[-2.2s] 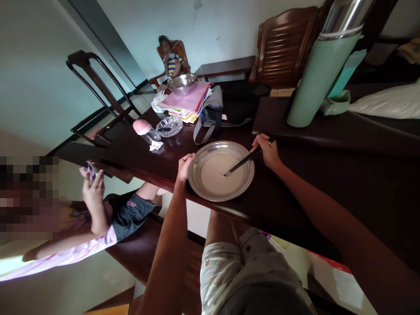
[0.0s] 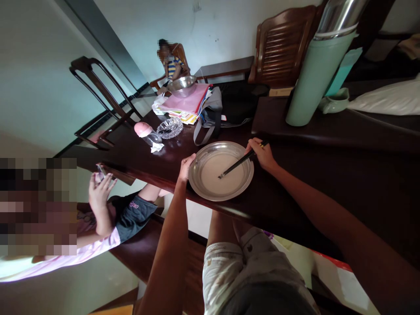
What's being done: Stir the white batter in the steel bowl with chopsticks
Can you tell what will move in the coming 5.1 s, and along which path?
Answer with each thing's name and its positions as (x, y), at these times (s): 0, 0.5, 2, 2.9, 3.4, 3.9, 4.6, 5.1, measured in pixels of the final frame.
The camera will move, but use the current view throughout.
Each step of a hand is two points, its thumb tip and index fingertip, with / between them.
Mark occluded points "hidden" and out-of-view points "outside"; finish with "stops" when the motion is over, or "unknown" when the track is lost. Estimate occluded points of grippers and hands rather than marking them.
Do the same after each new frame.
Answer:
pair of black chopsticks: (242, 159) (242, 157) (228, 148) (238, 149) (238, 157) (234, 158) (235, 158) (240, 152)
right hand: (250, 138)/(248, 149) (251, 138)/(248, 146) (230, 122)/(228, 133) (243, 127)/(241, 138) (242, 131)/(242, 143) (242, 133)/(240, 144) (244, 132)/(242, 142) (246, 131)/(244, 142)

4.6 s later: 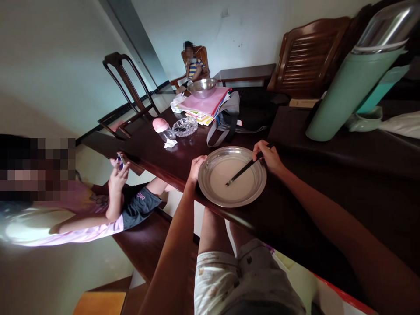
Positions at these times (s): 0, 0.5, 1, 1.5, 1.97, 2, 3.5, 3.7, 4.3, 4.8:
pair of black chopsticks: (249, 164) (254, 159) (252, 166) (253, 156) (258, 160) (256, 162) (249, 159) (253, 162) (255, 160) (250, 161)

